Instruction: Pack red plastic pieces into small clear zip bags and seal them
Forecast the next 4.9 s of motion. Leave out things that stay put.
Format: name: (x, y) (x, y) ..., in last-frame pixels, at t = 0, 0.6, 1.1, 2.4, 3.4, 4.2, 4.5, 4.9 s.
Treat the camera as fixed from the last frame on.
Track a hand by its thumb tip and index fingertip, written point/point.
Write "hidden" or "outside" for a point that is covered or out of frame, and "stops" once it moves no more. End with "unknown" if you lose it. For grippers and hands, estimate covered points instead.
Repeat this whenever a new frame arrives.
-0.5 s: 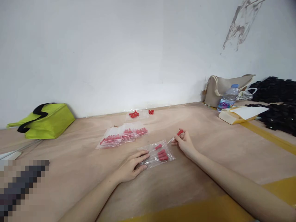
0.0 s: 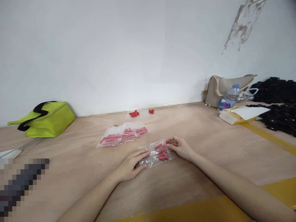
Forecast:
clear zip bag of red pieces: (156, 154) (156, 153) (158, 156) (162, 137) (161, 135) stops
left hand: (146, 166)/(151, 153) (146, 166)/(151, 155) (146, 167)/(153, 157) (158, 148)/(160, 142) (154, 144)/(154, 145) (155, 144)/(157, 143) stops
right hand: (166, 145)/(167, 143) (165, 146)/(164, 146) (166, 142)/(165, 139) (173, 145)/(169, 144) (172, 141)/(168, 141) (158, 143)/(158, 143) (158, 143)/(159, 145) (169, 141)/(166, 141)

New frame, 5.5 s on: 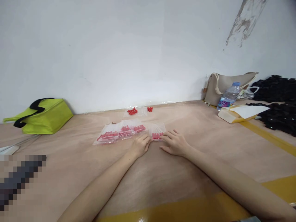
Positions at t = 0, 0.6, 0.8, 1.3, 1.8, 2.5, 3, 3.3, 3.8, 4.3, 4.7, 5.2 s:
clear zip bag of red pieces: (158, 132) (172, 125) (173, 126) (174, 126) (174, 126) (174, 126) (174, 126) (174, 126) (174, 126) hidden hidden hidden
clear zip bag of red pieces: (138, 126) (138, 126) (142, 129) (150, 131) (151, 132) (149, 132) (151, 132) (153, 131) (154, 132) (174, 126) (172, 125) (175, 125)
left hand: (152, 141)/(152, 143) (137, 132)/(140, 132) (142, 134)/(144, 134) (149, 139)/(151, 138) (148, 139)/(150, 137) (153, 141)/(153, 142) (149, 139)/(150, 139) (144, 138)/(145, 138) (148, 141)/(149, 137) (133, 134)/(135, 130) (135, 132)/(137, 131) (138, 135)/(140, 133)
right hand: (161, 146)/(161, 139) (177, 131)/(177, 133) (173, 136)/(174, 134) (161, 136)/(160, 137) (161, 137)/(161, 139) (157, 139)/(157, 141) (162, 137)/(160, 139) (165, 134)/(164, 136) (163, 134)/(157, 133) (184, 128)/(178, 125) (172, 129)/(172, 128) (141, 133)/(142, 135)

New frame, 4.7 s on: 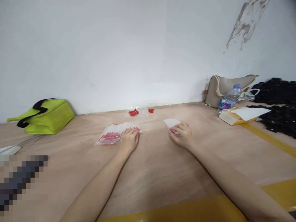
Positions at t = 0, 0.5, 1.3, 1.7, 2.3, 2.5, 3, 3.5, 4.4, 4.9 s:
clear zip bag of red pieces: (131, 128) (134, 129) (153, 132) (152, 132) (152, 132) (150, 133) (150, 133) (152, 132) (156, 132) (153, 132)
left hand: (137, 133)/(139, 132) (139, 136)/(141, 134) (151, 141)/(152, 140) (146, 140)/(148, 140) (150, 140)/(151, 138) (153, 141)/(154, 141) (152, 141)/(152, 142) (150, 140)/(151, 140) (147, 138)/(150, 136) (148, 140)/(152, 139)
right hand: (174, 131)/(173, 129) (143, 134)/(143, 136) (164, 137)/(165, 138) (165, 137)/(164, 139) (163, 137)/(162, 139) (158, 139)/(160, 142) (159, 140)/(157, 140) stops

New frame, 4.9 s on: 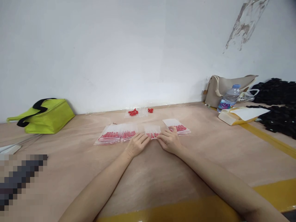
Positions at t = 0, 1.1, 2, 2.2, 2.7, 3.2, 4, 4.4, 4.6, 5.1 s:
clear zip bag of red pieces: (153, 132) (160, 127) (172, 125) (172, 125) (172, 125) (172, 125) (172, 125) (172, 125) (172, 125) hidden
clear zip bag of red pieces: (128, 131) (129, 130) (147, 132) (147, 134) (149, 134) (148, 133) (146, 133) (148, 131) (149, 131) (158, 125)
left hand: (148, 140)/(151, 139) (146, 141)/(143, 132) (152, 141)/(155, 136) (149, 146)/(150, 136) (142, 143)/(145, 141) (141, 142)/(141, 143) (147, 140)/(148, 141) (140, 140)/(143, 139) (138, 139)/(141, 138) (140, 143)/(141, 139)
right hand: (159, 138)/(157, 139) (167, 128)/(166, 129) (159, 142)/(158, 137) (155, 139)/(155, 140) (159, 138)/(158, 142) (160, 137)/(160, 141) (154, 139)/(155, 142) (160, 136)/(158, 138) (161, 135)/(159, 137) (166, 129)/(161, 129)

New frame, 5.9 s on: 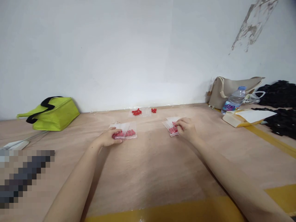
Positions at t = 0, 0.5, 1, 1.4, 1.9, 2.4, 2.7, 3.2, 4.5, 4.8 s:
clear zip bag of red pieces: (117, 131) (126, 128) (153, 131) (153, 132) (153, 132) (151, 133) (150, 133) (156, 130) (158, 130) (158, 127)
clear zip bag of red pieces: (131, 130) (131, 130) (131, 130) (131, 130) (131, 130) (131, 130) (131, 130) (131, 130) (132, 131) (137, 134)
left hand: (122, 142)/(121, 131) (126, 125)/(127, 127) (154, 137)/(155, 134) (145, 140)/(148, 138) (151, 140)/(152, 139) (153, 142)/(152, 144) (148, 142)/(147, 143) (147, 139)/(147, 140) (131, 138)/(134, 138) (138, 139)/(141, 138)
right hand: (180, 125)/(176, 127) (164, 138)/(160, 140) (161, 137)/(160, 137) (162, 137)/(162, 139) (160, 137)/(159, 139) (160, 140)/(158, 141) (162, 138)/(159, 140) (165, 136)/(165, 138) (160, 138)/(158, 138) (150, 140)/(148, 138)

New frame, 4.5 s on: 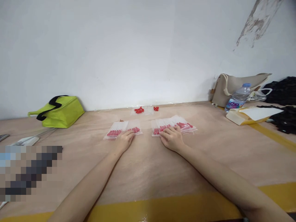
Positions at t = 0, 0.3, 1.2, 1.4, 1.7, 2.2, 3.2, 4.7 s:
clear zip bag of red pieces: (135, 128) (141, 129) (144, 128) (142, 128) (142, 128) (143, 128) (149, 127) (160, 125)
clear zip bag of red pieces: (116, 130) (116, 130) (116, 130) (116, 130) (116, 130) (116, 130) (116, 130) (136, 128)
left hand: (134, 135)/(136, 135) (140, 136)/(143, 135) (142, 136)/(143, 134) (147, 136)/(148, 135) (148, 135)/(148, 136) (140, 137)/(142, 136) (134, 141)/(135, 131) (140, 136)/(139, 130)
right hand: (162, 135)/(160, 135) (152, 137)/(150, 135) (153, 132)/(154, 134) (151, 133)/(152, 135) (151, 134)/(152, 135) (154, 133)/(153, 135) (158, 133)/(158, 130) (143, 137)/(141, 133)

